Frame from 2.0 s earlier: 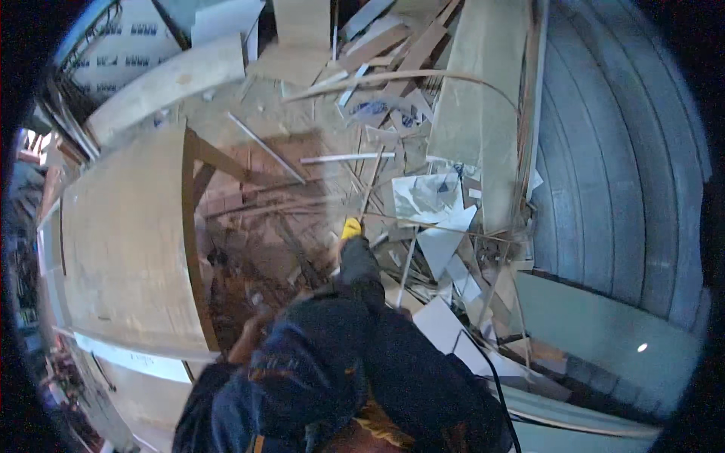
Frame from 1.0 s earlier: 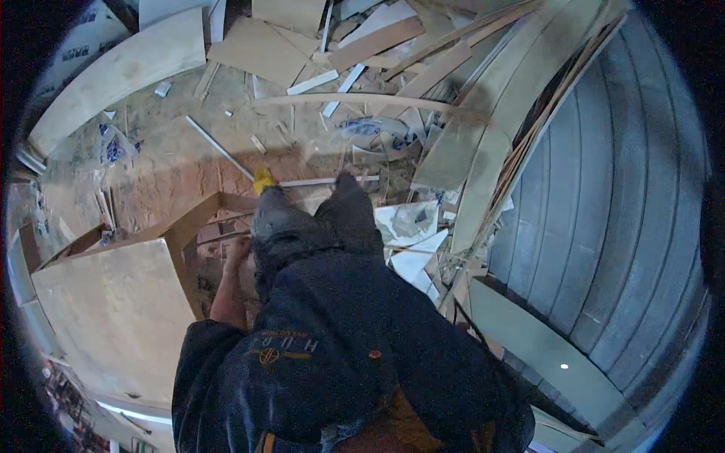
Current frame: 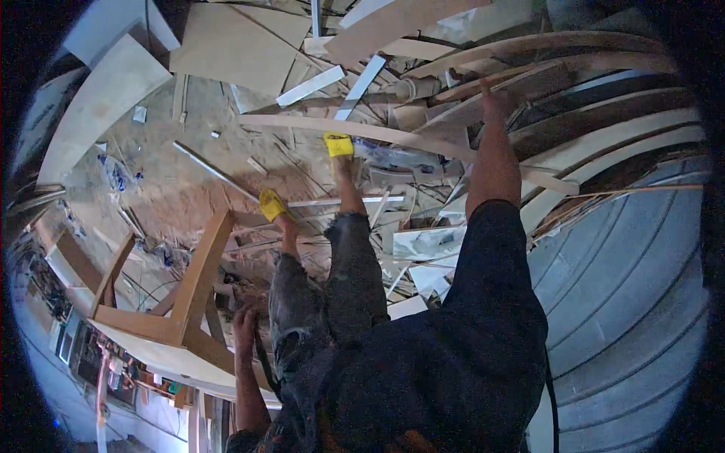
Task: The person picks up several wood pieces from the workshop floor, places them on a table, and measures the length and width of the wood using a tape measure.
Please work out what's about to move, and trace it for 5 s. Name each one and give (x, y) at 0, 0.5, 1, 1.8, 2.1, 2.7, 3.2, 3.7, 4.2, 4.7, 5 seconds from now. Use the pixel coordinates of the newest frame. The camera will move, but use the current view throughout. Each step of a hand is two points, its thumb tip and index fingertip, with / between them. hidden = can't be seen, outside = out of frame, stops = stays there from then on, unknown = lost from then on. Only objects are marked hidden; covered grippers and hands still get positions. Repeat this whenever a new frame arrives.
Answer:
light brown wooden plank: (487, 105) (491, 127) (568, 157) (310, 209) (208, 240) (123, 322) (134, 328) (118, 329) (123, 335) (114, 337) (110, 334)
left hand: (249, 312)/(251, 308) (273, 304)/(274, 297) (275, 287)/(276, 278) (224, 257)/(242, 241) (174, 254)/(187, 236) (135, 338)/(137, 325) (167, 350)/(164, 342) (170, 345)/(171, 332) (181, 351)/(178, 340) (150, 340)/(149, 333) (137, 342)/(140, 337)
right hand: (480, 79)/(500, 93) (504, 114)/(507, 117) (607, 169)/(617, 166) (498, 159)/(482, 141) (389, 166)/(392, 137) (89, 192)/(104, 158) (60, 202)/(67, 188) (53, 254)/(53, 245) (71, 272)/(71, 266) (66, 295)/(66, 289) (66, 287)/(67, 282)

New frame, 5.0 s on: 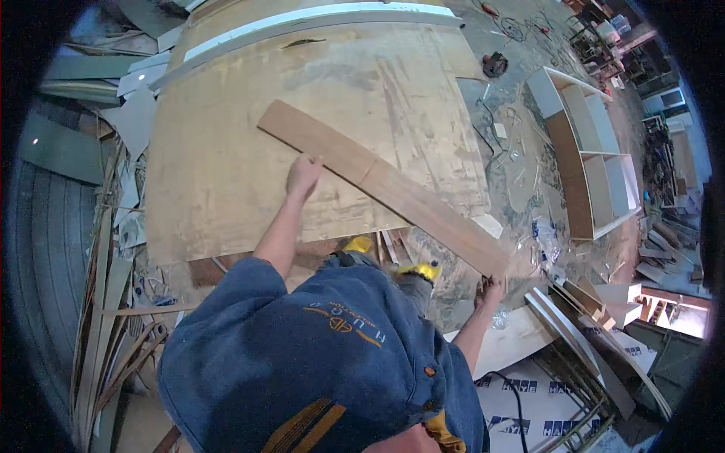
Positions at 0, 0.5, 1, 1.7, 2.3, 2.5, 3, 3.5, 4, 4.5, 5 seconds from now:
light brown wooden plank: (383, 185) (407, 194) (465, 193) (477, 135) (461, 118) (465, 109) (468, 35) (439, 6) outside outside outside
left hand: (317, 156)/(312, 162) (344, 172)/(329, 171) (410, 167)/(390, 167) (412, 127)/(419, 125) (413, 118)/(418, 115) (420, 112)/(427, 106) (452, 30)/(451, 32) outside/(428, 0) outside outside outside
right hand: (493, 271)/(498, 268) (489, 250)/(490, 249) (533, 251)/(531, 247) (560, 168)/(558, 163) (545, 138)/(542, 131) (540, 121)/(536, 113) (536, 74)/(533, 73) (510, 39)/(506, 45) (482, 9)/(482, 16) outside outside

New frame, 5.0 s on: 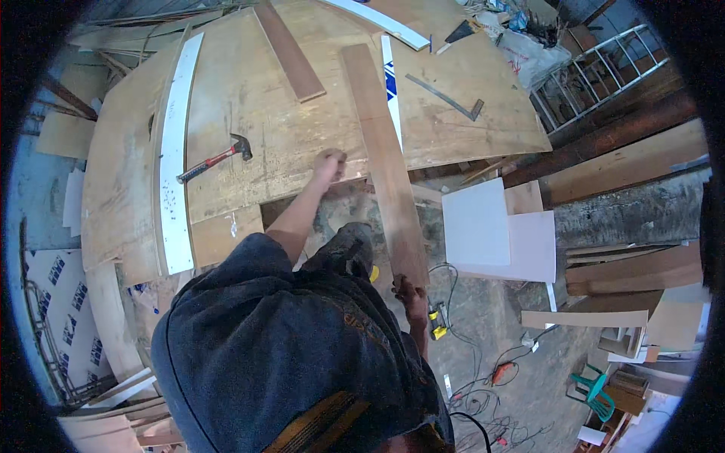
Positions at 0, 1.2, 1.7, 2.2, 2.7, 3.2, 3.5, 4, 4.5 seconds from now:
light brown wooden plank: (387, 168) (363, 60) (379, 79) (410, 91) (399, 86) (394, 83) (404, 83) (402, 66) (446, 73)
dark reddish-brown wooden plank: (288, 48) (301, 57) (336, 82) (342, 93) (348, 103) (349, 110) (349, 111) (343, 91) (343, 74)
left hand: (345, 154)/(347, 156) (326, 98)/(301, 84) (363, 144)/(338, 125) (378, 162)/(351, 144) (370, 140)/(345, 121) (377, 143)/(346, 122) (374, 144)/(345, 121) (369, 145)/(342, 120) (367, 124)/(373, 132)
right hand: (409, 279)/(401, 279) (364, 175)/(383, 150) (385, 153)/(394, 129) (420, 179)/(429, 156) (391, 141)/(399, 121) (389, 140)/(392, 121) (386, 140)/(390, 122) (411, 182)/(418, 171) (451, 182)/(447, 185)

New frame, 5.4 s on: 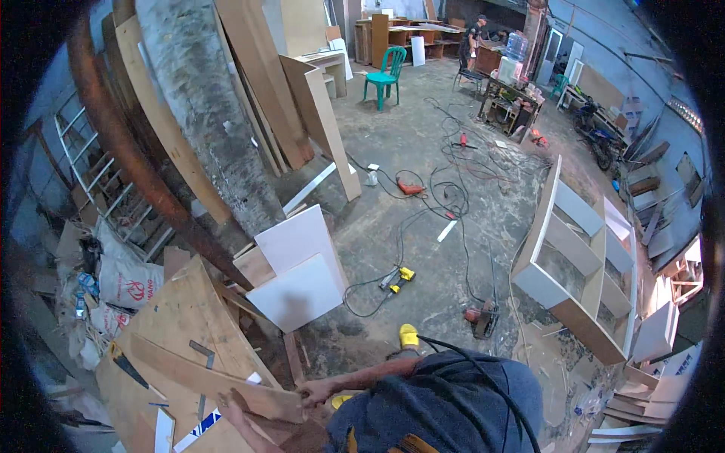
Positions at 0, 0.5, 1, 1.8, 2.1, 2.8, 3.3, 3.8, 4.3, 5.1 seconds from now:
left hand: (224, 396)/(226, 393) (351, 318)/(341, 312) (377, 330)/(371, 334) (437, 171)/(434, 175) (439, 199)/(439, 200) (437, 154)/(437, 156) (404, 101)/(405, 104) (416, 93)/(416, 96) (414, 86)/(415, 89) (414, 70)/(413, 72)
right hand: (300, 407)/(300, 401) (427, 292)/(428, 291) (508, 329)/(510, 333) (514, 228)/(511, 231) (500, 207)/(498, 213) (502, 156)/(503, 160) (470, 121)/(471, 125) (451, 101)/(451, 103) (458, 104)/(461, 105) (444, 77)/(444, 79)

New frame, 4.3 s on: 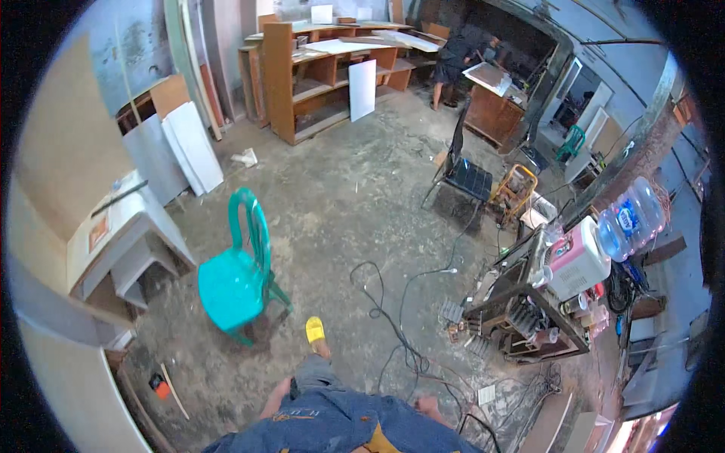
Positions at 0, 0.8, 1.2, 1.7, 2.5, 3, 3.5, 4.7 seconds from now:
left hand: (295, 379)/(298, 384) (316, 245)/(312, 248) (324, 210)/(325, 213) (331, 120)/(328, 125) (372, 149)/(373, 158) (400, 180)/(403, 193) (405, 225)/(409, 231) outside
right hand: (413, 404)/(418, 402) (399, 265)/(399, 270) (426, 192)/(425, 196) (400, 162)/(399, 166) (344, 111)/(344, 114) (368, 182)/(366, 184) (335, 230)/(333, 238) (273, 392)/(273, 387)

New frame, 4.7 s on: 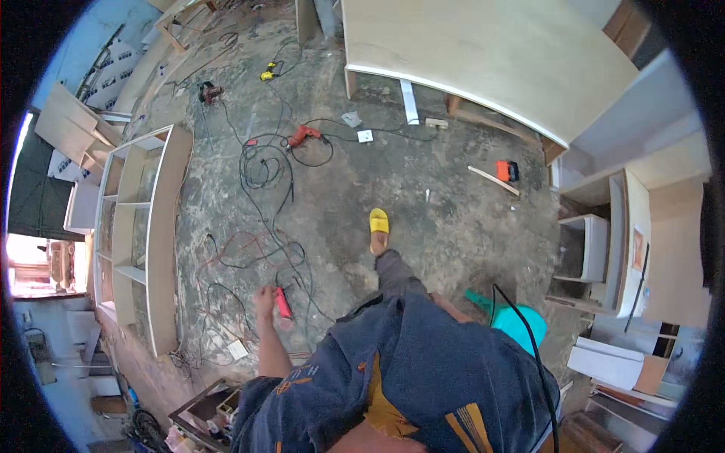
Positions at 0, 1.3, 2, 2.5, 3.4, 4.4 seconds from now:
left hand: (271, 284)/(276, 287) (222, 113)/(225, 119) (228, 37)/(232, 47) (216, 20)/(218, 24) outside outside
right hand: (426, 296)/(428, 297) (319, 85)/(325, 86) (271, 26)/(274, 30) (262, 8)/(263, 10) outside outside

